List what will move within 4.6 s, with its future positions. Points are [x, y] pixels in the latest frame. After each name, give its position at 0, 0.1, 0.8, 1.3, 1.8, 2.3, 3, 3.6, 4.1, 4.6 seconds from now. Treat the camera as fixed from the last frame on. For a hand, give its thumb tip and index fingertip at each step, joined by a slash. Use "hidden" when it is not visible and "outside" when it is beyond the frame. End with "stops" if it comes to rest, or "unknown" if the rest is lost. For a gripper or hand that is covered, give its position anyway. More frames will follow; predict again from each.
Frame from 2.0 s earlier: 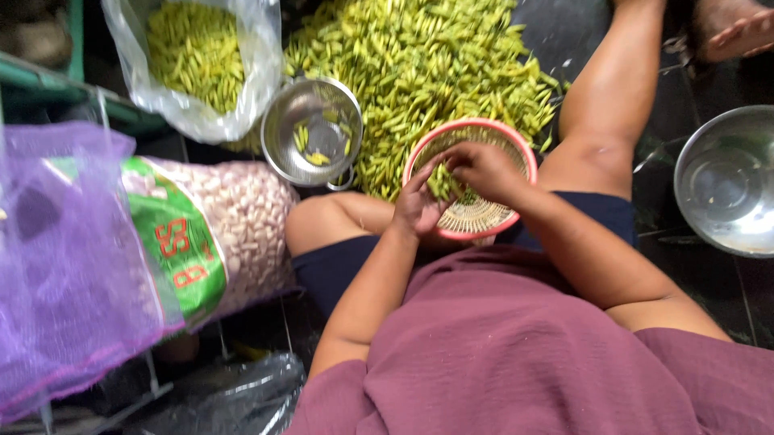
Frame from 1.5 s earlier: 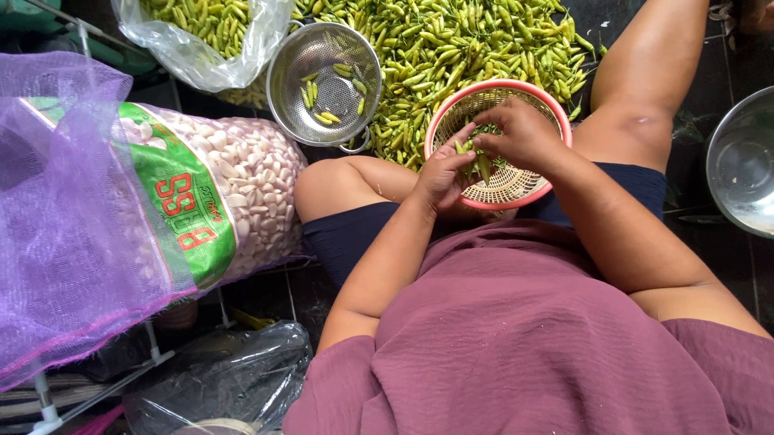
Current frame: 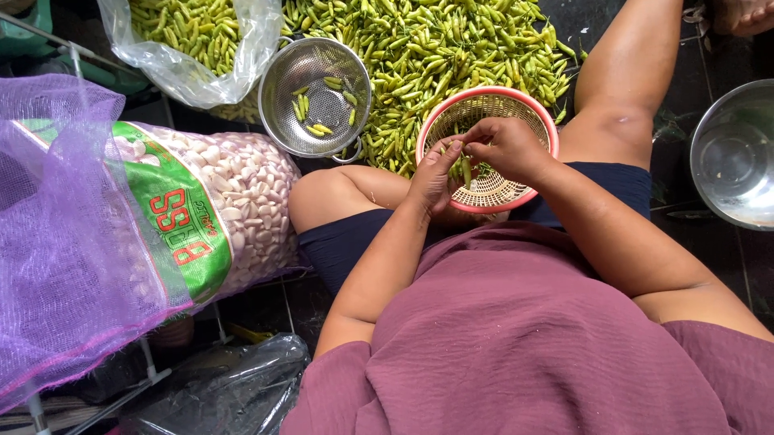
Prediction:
handful of green chilies: [461, 170] [460, 174] [451, 168] [457, 168] [458, 160] [457, 158] [452, 164] [448, 158] [458, 172] [450, 169]
left hand: [454, 146]/[459, 138] [453, 145]/[457, 142] [440, 141]/[448, 146] [450, 145]/[459, 143] [473, 161]/[469, 151] [472, 159]/[466, 145] [451, 140]/[454, 140] [437, 141]/[445, 137] [469, 159]/[469, 150] [453, 147]/[459, 131]
right hand: [469, 153]/[465, 145] [468, 153]/[465, 145] [463, 180]/[469, 170] [472, 166]/[475, 156] [483, 138]/[483, 142] [469, 139]/[467, 131] [469, 153]/[467, 152] [460, 165]/[463, 160] [478, 154]/[477, 147] [496, 140]/[490, 128]

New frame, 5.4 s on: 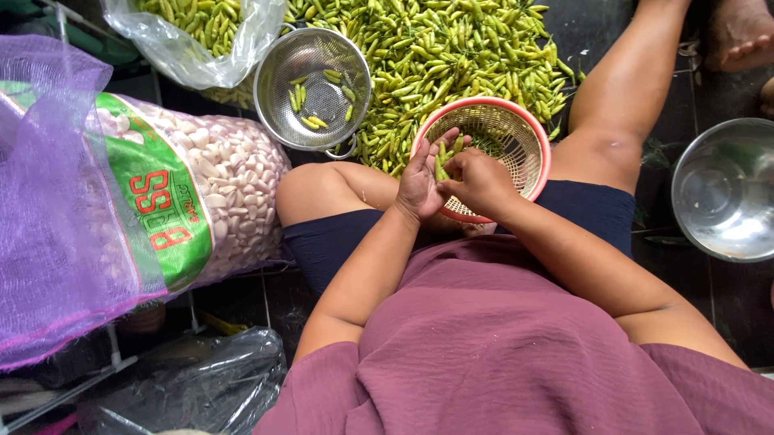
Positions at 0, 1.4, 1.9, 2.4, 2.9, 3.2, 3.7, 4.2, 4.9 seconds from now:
handful of green chilies: [445, 161] [447, 169] [437, 159] [448, 164] [408, 148] [318, 112] hidden hidden hidden
green chili pepper: hidden hidden hidden hidden hidden hidden hidden [457, 78] [406, 156]
left hand: [423, 139]/[454, 129] [442, 145]/[452, 131] [423, 137]/[444, 128] [449, 146]/[450, 140] [391, 128]/[399, 119] [307, 81]/[288, 97] [390, 150]/[386, 135] [396, 144]/[385, 130] [421, 143]/[418, 135]
right hand: [442, 189]/[450, 175] [492, 153]/[488, 141] [444, 185]/[451, 181] [474, 163]/[473, 158] [487, 154]/[483, 152] [495, 167]/[491, 157] [463, 82]/[461, 73] [453, 82]/[456, 79] [483, 170]/[487, 175]

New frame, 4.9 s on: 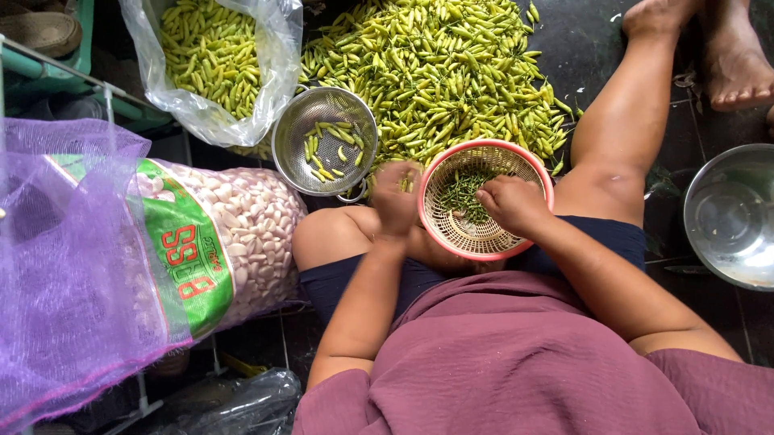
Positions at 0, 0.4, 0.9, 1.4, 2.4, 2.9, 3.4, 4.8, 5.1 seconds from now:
green chili pepper: hidden hidden [436, 143] [447, 185] hidden hidden hidden hidden hidden
green chili pepper: hidden hidden hidden hidden hidden [451, 126] [452, 209] hidden hidden
green chili pepper: hidden hidden hidden hidden hidden hidden hidden [420, 165] [442, 190]
left hand: [419, 171]/[415, 164] [377, 165]/[362, 148] [407, 169]/[395, 158] [452, 189]/[451, 181] [417, 171]/[420, 172] [425, 174]/[422, 168] [460, 221]/[458, 210] [422, 170]/[418, 165] [448, 194]/[446, 187]
right hand: [480, 193]/[486, 198] [454, 110]/[459, 110] [435, 142]/[435, 144] [468, 193]/[473, 200] [433, 101]/[443, 100] [452, 126]/[452, 121] [463, 204]/[465, 207] [431, 166]/[434, 173] [467, 212]/[478, 211]

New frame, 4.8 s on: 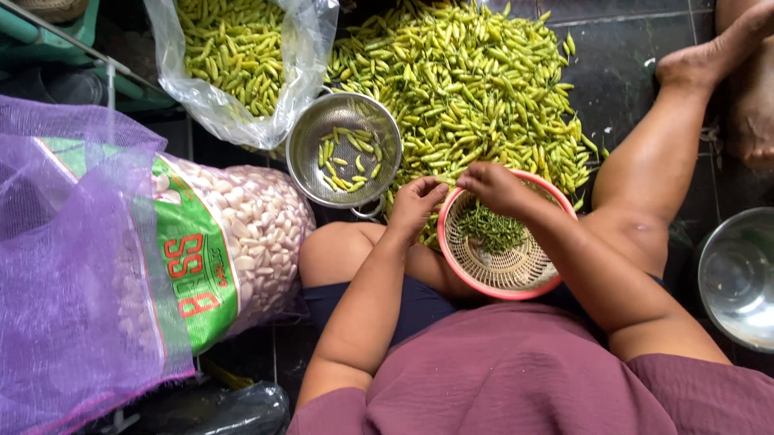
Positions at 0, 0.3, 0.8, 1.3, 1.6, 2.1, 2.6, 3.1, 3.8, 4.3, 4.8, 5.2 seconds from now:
green chili pepper: [447, 180] [470, 210] hidden hidden hidden hidden hidden hidden hidden hidden hidden hidden
green chili pepper: hidden hidden hidden [460, 137] [463, 196] [486, 221] [491, 234] hidden hidden hidden hidden hidden
green chili pepper: hidden hidden hidden hidden hidden hidden hidden hidden [454, 123] [470, 210] [474, 212] [380, 173]
left hand: [449, 186]/[443, 179] [477, 215]/[475, 207] [410, 178]/[398, 161] [446, 182]/[432, 163] [470, 206]/[470, 203] [487, 227]/[487, 221] [496, 241]/[490, 236] [410, 187]/[385, 160] [435, 190]/[420, 174] [475, 214]/[472, 209] [481, 218]/[477, 213] [395, 175]/[376, 157]
right hand: [461, 184]/[462, 191] [492, 235]/[502, 234] [440, 108]/[456, 107] [462, 136]/[466, 141] [467, 186]/[471, 187] [496, 223]/[497, 220] [502, 232]/[504, 236] [509, 207]/[512, 203] [459, 131]/[460, 129] [484, 225]/[489, 226] [495, 243]/[498, 247] [499, 226]/[503, 221]

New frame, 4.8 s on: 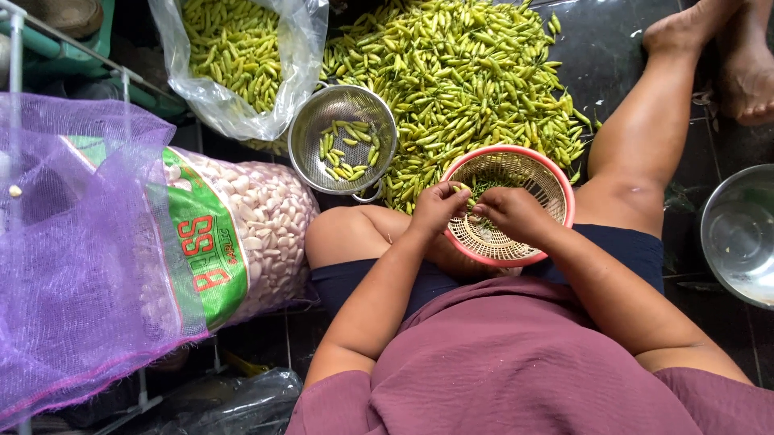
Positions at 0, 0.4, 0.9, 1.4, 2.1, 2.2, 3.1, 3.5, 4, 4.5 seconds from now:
green chili pepper: [461, 187] [368, 155] hidden hidden hidden hidden hidden hidden hidden hidden
green chili pepper: hidden hidden hidden [448, 111] [464, 191] [464, 191] [485, 205] [482, 205] hidden hidden
left hand: [467, 191]/[464, 188] [383, 155]/[364, 140] [381, 159]/[370, 150] [419, 169]/[417, 161] [454, 180]/[457, 181] [470, 198]/[462, 184] [486, 216]/[480, 203] [486, 216]/[480, 203] [409, 173]/[396, 156] [471, 201]/[468, 194]
right hand: [478, 210]/[482, 215] [483, 197]/[488, 193] [409, 142]/[407, 137] [456, 118]/[458, 112] [467, 207]/[470, 196] [466, 211]/[471, 201] [502, 201]/[501, 188] [498, 189]/[504, 190] [463, 138]/[474, 139] [475, 185]/[474, 186]

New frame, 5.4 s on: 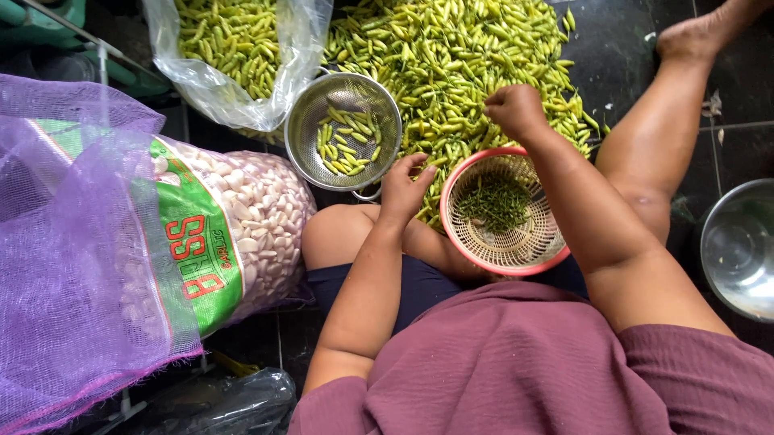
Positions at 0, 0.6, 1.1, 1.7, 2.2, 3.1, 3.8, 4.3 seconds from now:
green chili pepper: [487, 108] [465, 182] [475, 195] [487, 209] hidden hidden hidden hidden
green chili pepper: hidden hidden hidden hidden hidden [464, 143] [442, 156] [399, 159]
left hand: [435, 169]/[427, 157] [463, 179]/[464, 178] [486, 204]/[480, 186] [491, 225]/[490, 171] [491, 229]/[495, 170] [451, 171]/[431, 142] [443, 169]/[450, 150] [423, 160]/[411, 151]
right hand: [485, 112]/[485, 106] [468, 183]/[468, 175] [487, 199]/[485, 191] [505, 205]/[507, 211] [510, 210]/[513, 220] [465, 132]/[465, 126] [504, 191]/[497, 181] [449, 136]/[453, 135]

